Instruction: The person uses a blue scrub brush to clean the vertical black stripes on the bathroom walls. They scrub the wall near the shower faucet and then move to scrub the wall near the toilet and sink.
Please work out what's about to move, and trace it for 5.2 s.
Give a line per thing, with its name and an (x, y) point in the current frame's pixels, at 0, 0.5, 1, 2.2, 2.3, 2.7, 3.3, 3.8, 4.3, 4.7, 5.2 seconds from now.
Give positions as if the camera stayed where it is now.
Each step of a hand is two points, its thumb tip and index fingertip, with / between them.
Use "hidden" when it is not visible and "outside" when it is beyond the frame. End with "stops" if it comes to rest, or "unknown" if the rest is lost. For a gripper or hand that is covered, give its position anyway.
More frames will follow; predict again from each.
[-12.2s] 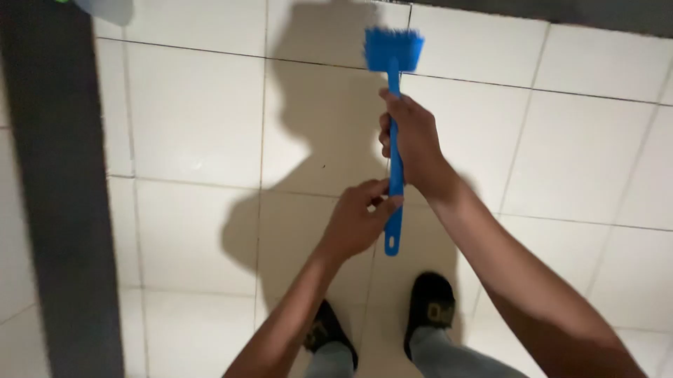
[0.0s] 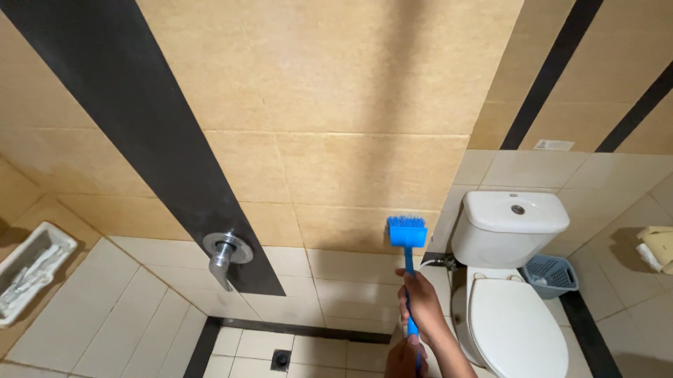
blue scrub brush: (410, 283) (413, 289) (417, 288) (423, 302) (422, 302) (419, 288) (403, 302) (391, 284) (380, 297) (376, 292) (372, 302)
right hand: (408, 276)/(396, 274) (414, 280)/(401, 279) (419, 282)/(404, 279) (424, 294)/(411, 296) (423, 294)/(410, 296) (418, 280)/(405, 276) (400, 293)/(389, 292) (387, 276)/(376, 275) (373, 287)/(366, 287) (373, 284)/(363, 282) (370, 289)/(359, 289)

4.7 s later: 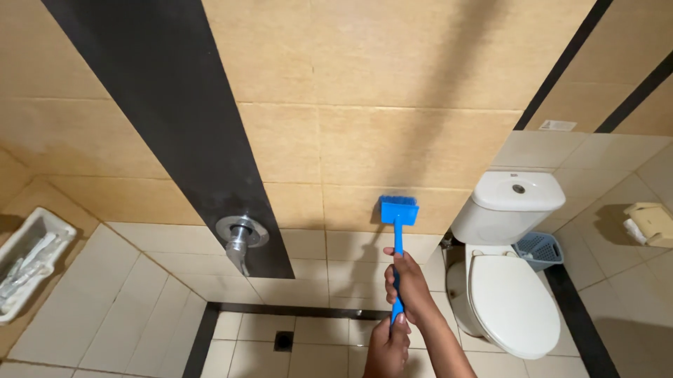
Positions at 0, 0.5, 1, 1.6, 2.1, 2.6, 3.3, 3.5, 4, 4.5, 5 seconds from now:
blue scrub brush: (399, 261) (395, 271) (396, 266) (399, 268) (374, 257) (364, 266) (362, 260) (361, 265) (358, 263) (356, 276) (344, 267)
left hand: (400, 315)/(407, 333) (397, 325)/(408, 335) (399, 322)/(410, 331) (403, 320)/(416, 330) (376, 311)/(388, 323) (365, 318)/(380, 330) (362, 316)/(375, 327) (362, 320)/(374, 330) (357, 318)/(371, 327) (356, 325)/(369, 336) (345, 320)/(357, 328)
right hand: (398, 253)/(386, 252) (395, 258)/(382, 258) (395, 262)/(383, 261) (397, 262)/(386, 264) (371, 249)/(361, 247) (360, 256)/(350, 257) (357, 252)/(347, 253) (357, 258)/(347, 259) (353, 253)/(344, 256) (351, 265)/(342, 267) (338, 257)/(331, 260)

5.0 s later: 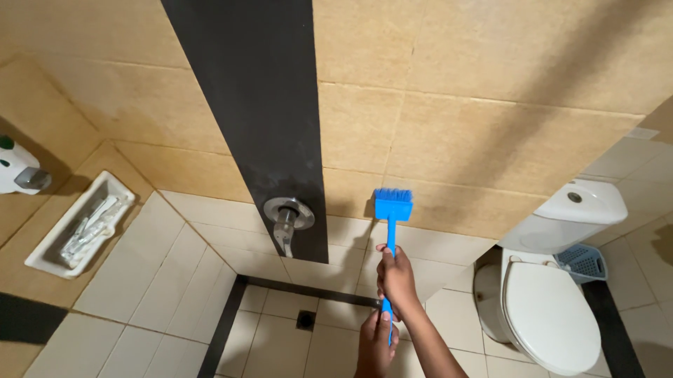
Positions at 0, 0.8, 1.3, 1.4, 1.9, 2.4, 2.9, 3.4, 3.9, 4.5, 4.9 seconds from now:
blue scrub brush: (390, 259) (388, 258) (385, 266) (385, 264) (380, 260) (376, 254) (370, 269) (363, 265) (361, 251) (365, 255) (361, 244)
left hand: (386, 311)/(397, 321) (384, 309)/(396, 319) (381, 312)/(394, 325) (381, 309)/(394, 322) (377, 311)/(389, 321) (373, 306)/(384, 317) (367, 314)/(377, 330) (355, 315)/(364, 331) (355, 304)/(363, 318) (361, 304)/(366, 315) (360, 297)/(373, 311)
right hand: (387, 248)/(378, 250) (383, 247)/(374, 248) (381, 254)/(372, 256) (381, 251)/(372, 253) (375, 249)/(367, 251) (375, 244)/(364, 244) (369, 255)/(360, 258) (361, 254)/(352, 254) (359, 242)/(349, 239) (364, 248)/(353, 246) (360, 237)/(349, 235)

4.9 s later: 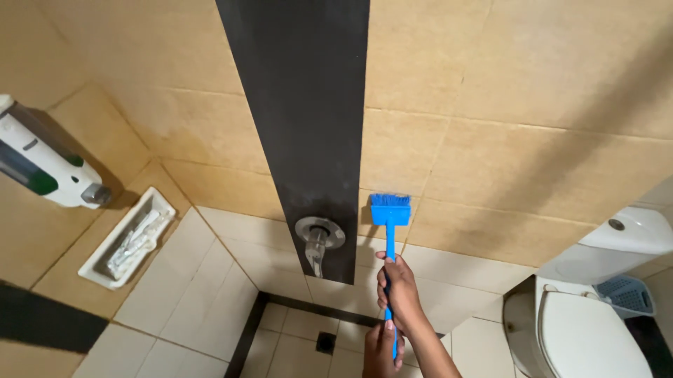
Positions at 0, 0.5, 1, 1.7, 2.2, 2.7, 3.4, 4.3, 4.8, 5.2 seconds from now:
blue scrub brush: (390, 268) (376, 272) (368, 263) (357, 264) (355, 260) (348, 250) (346, 259) (352, 256) (357, 264) (357, 258)
left hand: (388, 322)/(401, 337) (368, 325)/(375, 342) (362, 320)/(369, 339) (353, 318)/(361, 338) (349, 314)/(358, 331) (342, 306)/(354, 322) (342, 313)/(354, 330) (344, 311)/(354, 327) (352, 318)/(360, 334) (351, 314)/(361, 330)
right hand: (390, 261)/(379, 258) (374, 263)/(362, 264) (364, 255)/(353, 257) (352, 255)/(342, 258) (349, 251)/(339, 254) (340, 240)/(331, 241) (340, 249)/(331, 252) (346, 246)/(337, 249) (353, 254)/(343, 256) (351, 248)/(342, 250)

